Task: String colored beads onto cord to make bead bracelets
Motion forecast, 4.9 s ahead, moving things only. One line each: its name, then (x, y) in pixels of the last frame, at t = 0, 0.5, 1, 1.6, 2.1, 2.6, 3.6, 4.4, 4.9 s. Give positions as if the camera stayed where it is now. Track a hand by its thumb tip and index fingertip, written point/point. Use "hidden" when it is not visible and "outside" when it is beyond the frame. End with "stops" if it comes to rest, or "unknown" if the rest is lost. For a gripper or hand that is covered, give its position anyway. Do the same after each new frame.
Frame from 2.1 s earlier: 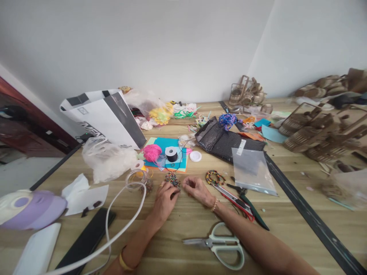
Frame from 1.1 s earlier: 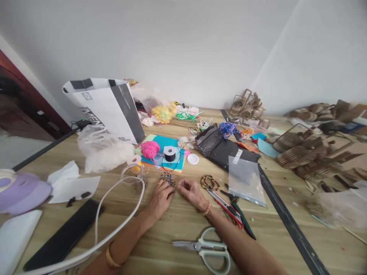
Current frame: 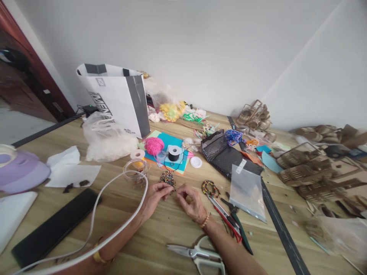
thin black beading cord: (177, 193) (177, 193) (176, 193) (175, 194) (175, 193) (177, 190) (180, 187) (184, 184) (178, 188)
right hand: (178, 195)/(177, 199) (178, 195)/(177, 198) (178, 194)/(177, 197) (176, 195)/(176, 198) (176, 196)/(176, 199) (180, 189)/(177, 191) (182, 186)/(180, 190) (186, 185)/(185, 188) (180, 190)/(179, 192)

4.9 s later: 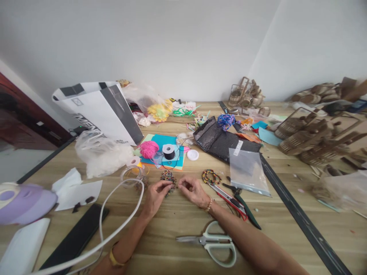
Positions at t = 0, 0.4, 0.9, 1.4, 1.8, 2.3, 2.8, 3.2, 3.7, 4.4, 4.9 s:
left hand: (172, 185)/(173, 185) (172, 187)/(174, 184) (172, 187)/(173, 184) (172, 188)/(174, 186) (173, 189)/(175, 188) (174, 190)/(173, 189) (175, 190)/(173, 193) (174, 190)/(173, 192) (174, 188)/(173, 191) (177, 192)/(177, 184) (177, 194)/(175, 196)
right hand: (178, 186)/(179, 188) (177, 188)/(178, 191) (177, 189)/(178, 191) (176, 189)/(177, 191) (176, 189)/(177, 192) (175, 190)/(177, 192) (177, 188)/(176, 189) (177, 187)/(176, 187) (175, 191)/(175, 193) (175, 192)/(174, 193) (181, 179)/(177, 179)

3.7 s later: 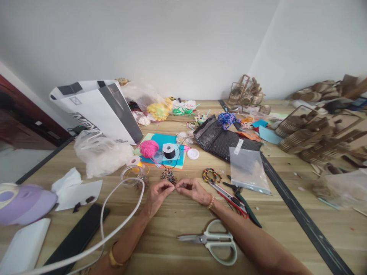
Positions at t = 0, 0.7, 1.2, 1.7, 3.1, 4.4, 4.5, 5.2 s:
left hand: (174, 188)/(173, 190) (178, 191)/(177, 183) (178, 193)/(176, 195) (175, 189)/(175, 191) (172, 190)/(175, 191) (172, 185)/(172, 188) stops
right hand: (176, 190)/(176, 192) (176, 191)/(175, 192) (182, 179)/(178, 178) (172, 192)/(173, 191) (177, 183)/(180, 186) (175, 193)/(175, 195) stops

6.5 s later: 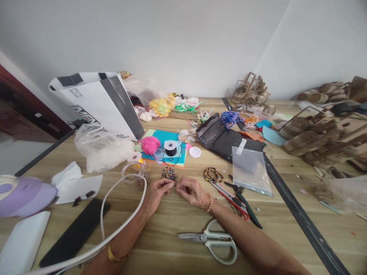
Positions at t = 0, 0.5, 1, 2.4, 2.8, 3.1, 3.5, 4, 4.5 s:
right hand: (178, 190)/(177, 193) (178, 189)/(177, 192) (178, 189)/(177, 192) (177, 189)/(177, 191) (177, 189)/(177, 191) (177, 189)/(177, 191) (177, 190)/(177, 191) (179, 187)/(177, 185) (177, 188)/(179, 189)

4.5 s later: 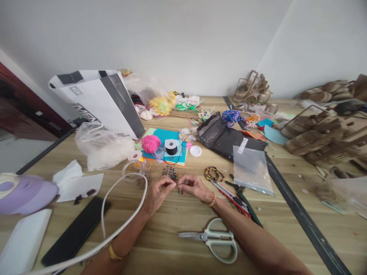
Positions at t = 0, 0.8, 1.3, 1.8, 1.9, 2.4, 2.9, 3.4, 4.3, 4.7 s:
left hand: (175, 184)/(175, 188) (169, 189)/(172, 192) (173, 183)/(172, 184) (174, 184)/(173, 186) stops

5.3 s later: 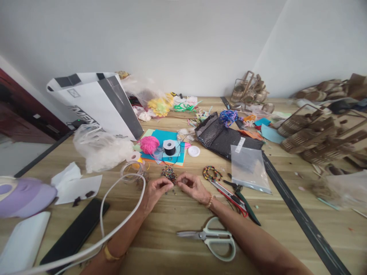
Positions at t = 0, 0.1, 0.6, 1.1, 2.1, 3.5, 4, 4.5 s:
left hand: (173, 185)/(172, 189) (173, 185)/(172, 189) (174, 185)/(174, 188) (172, 191)/(175, 190) (163, 193)/(167, 193) (170, 186)/(170, 185) stops

